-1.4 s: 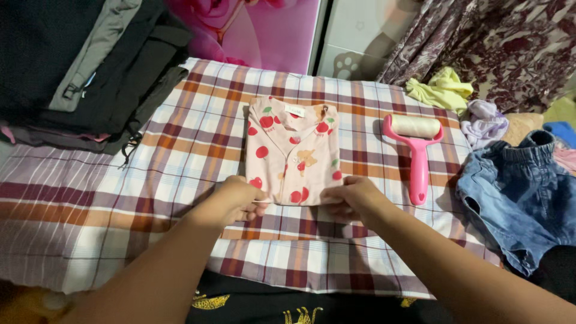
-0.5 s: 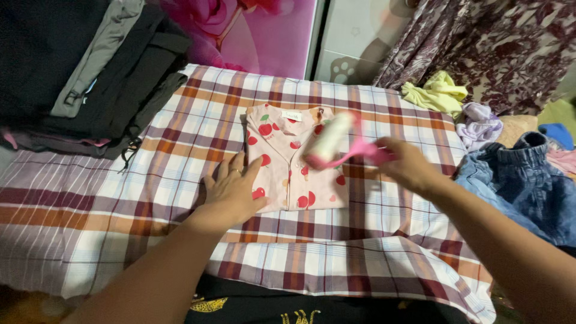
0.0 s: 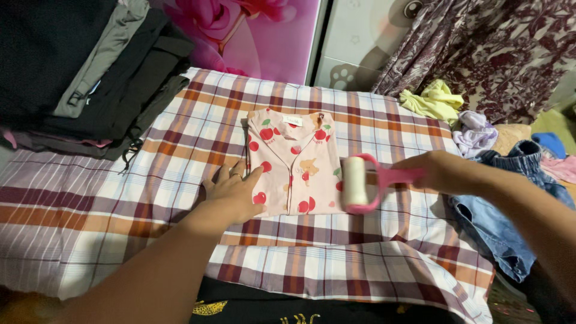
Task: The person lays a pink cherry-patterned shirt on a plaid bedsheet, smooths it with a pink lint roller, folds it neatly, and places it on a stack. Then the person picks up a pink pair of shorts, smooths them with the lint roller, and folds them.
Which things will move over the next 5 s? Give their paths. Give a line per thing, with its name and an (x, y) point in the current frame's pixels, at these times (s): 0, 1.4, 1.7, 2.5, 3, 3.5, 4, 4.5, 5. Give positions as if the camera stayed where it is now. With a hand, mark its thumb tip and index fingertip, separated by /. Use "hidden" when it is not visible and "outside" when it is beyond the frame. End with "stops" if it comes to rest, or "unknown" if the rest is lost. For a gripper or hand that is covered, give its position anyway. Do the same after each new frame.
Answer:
pink lint roller: (380, 179) (280, 142) (264, 121) (336, 170) (321, 119) (339, 208) (285, 204) (241, 140) (327, 187)
left hand: (263, 211)/(260, 167) (265, 208)/(260, 165) (260, 208)/(257, 174) (265, 209)/(260, 168) (264, 208)/(260, 166) (251, 213)/(257, 172) (248, 204)/(226, 172) (248, 212)/(227, 178) (271, 196)/(236, 176)
right hand: (404, 189)/(383, 170) (301, 167)/(290, 140) (281, 140)/(272, 113) (349, 201)/(353, 171) (320, 134)/(327, 117) (350, 234)/(350, 203) (307, 227)/(300, 193) (261, 155)/(257, 129) (353, 212)/(350, 184)

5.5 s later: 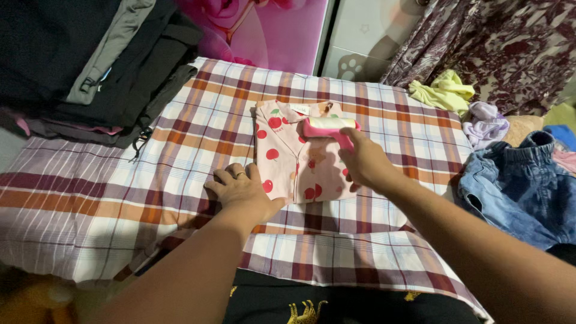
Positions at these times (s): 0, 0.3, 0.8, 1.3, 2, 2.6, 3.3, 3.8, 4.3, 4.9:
pink cherry-patterned shirt: (302, 155) (302, 155) (302, 155) (302, 155) (303, 156) (299, 168) (228, 97) outside (42, 15) (37, 18)
pink lint roller: (337, 134) (344, 157) (432, 128) (423, 139) (425, 130) stops
left hand: (286, 202)/(252, 169) (283, 205)/(250, 169) (283, 206)/(248, 173) (282, 193)/(248, 175) (269, 181)/(259, 176) (264, 174)/(266, 171) (141, 112)/(166, 64) outside outside (0, 66)/outside
right hand: (341, 152)/(342, 133) (349, 176)/(350, 156) (438, 151)/(437, 124) (411, 169)/(425, 138) (339, 172)/(347, 165) (335, 153)/(327, 157) (256, 74)/(250, 52) outside (78, 10)/outside outside

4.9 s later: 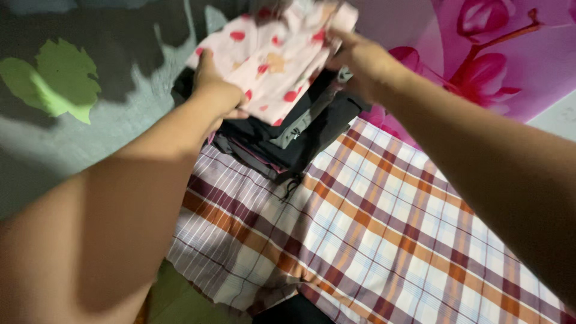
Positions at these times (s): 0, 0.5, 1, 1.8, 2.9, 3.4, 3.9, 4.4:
pink cherry-patterned shirt: (268, 61) (272, 32) stops
left hand: (241, 99)/(207, 48) (297, 136)/(273, 104) (461, 188)/(433, 127) outside outside outside outside outside
right hand: (332, 59)/(329, 27) (361, 158)/(369, 121) (487, 205)/(522, 158) outside outside outside outside outside

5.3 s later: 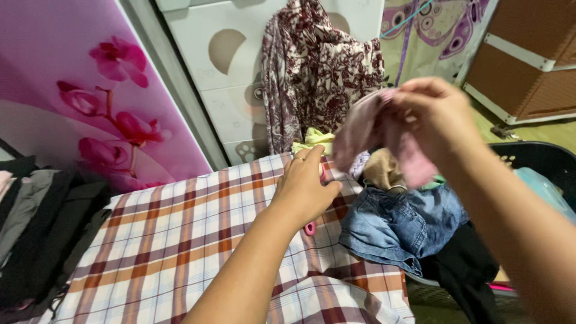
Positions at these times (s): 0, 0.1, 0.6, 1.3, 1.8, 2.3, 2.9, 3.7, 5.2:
pink tie-dye shorts: (383, 135) (337, 153) (248, 205) (92, 312) (90, 205) (147, 271) (124, 230) (127, 281) (156, 258)
left hand: (337, 187)/(318, 148) (335, 188)/(306, 149) (198, 160)/(213, 156) (52, 177)/(63, 144) outside (26, 212)/(55, 173) outside (51, 200)/(36, 180) (27, 190)/(55, 175)
right hand: (403, 97)/(406, 92) (368, 107)/(370, 102) (290, 112)/(290, 101) (220, 210)/(209, 192) (260, 88)/(255, 87) (230, 106)/(234, 109) (249, 77)/(252, 82) (217, 141)/(209, 142) (251, 136)/(235, 129)

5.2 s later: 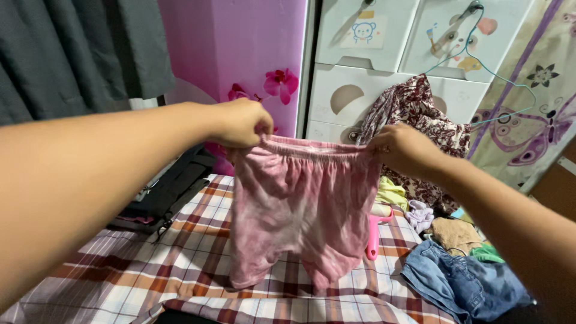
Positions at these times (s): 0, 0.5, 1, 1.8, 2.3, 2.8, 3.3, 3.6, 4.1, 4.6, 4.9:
pink tie-dye shorts: (304, 207) (318, 190) (278, 186) (283, 221) (290, 235) (273, 238) (268, 220) (282, 193) (275, 162) (276, 164) (271, 180)
left hand: (257, 140)/(269, 138) (268, 151)/(267, 143) (219, 121)/(220, 113) (300, 251)/(307, 245) (224, 279)/(224, 271) (198, 255)/(199, 245) (284, 210)/(287, 198) (262, 151)/(274, 144) (210, 104)/(217, 106) (220, 87)/(230, 83) (243, 96)/(246, 93)
right hand: (375, 157)/(365, 150) (389, 144)/(392, 147) (325, 126)/(318, 123) (359, 211)/(355, 204) (345, 271)/(352, 261) (312, 270)/(312, 263) (292, 229)/(293, 220) (323, 197)/(318, 194) (370, 131)/(356, 121) (364, 123)/(357, 117) (355, 124)/(355, 120)

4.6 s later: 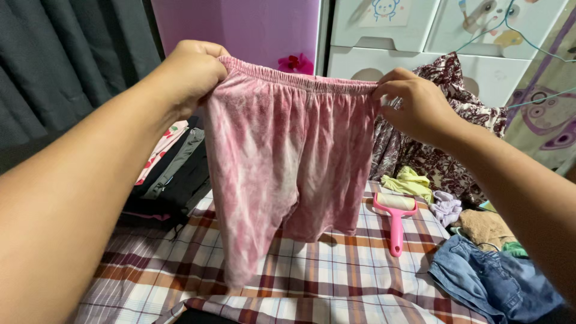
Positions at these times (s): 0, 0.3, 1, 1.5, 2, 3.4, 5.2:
pink tie-dye shorts: (288, 157) (284, 175) (304, 190) (277, 153) (266, 162) (257, 172) (294, 211)
left hand: (225, 80)/(236, 74) (250, 87)/(253, 84) (316, 109)/(316, 106) (280, 47)/(278, 46) (276, 29)/(281, 20) (194, 59)/(195, 58) (231, 228)/(240, 222)
right hand: (382, 108)/(374, 102) (372, 110)/(372, 105) (321, 150)/(316, 136) (334, 192)/(331, 194) (321, 199)/(310, 219) (358, 159)/(354, 167) (393, 238)/(389, 233)

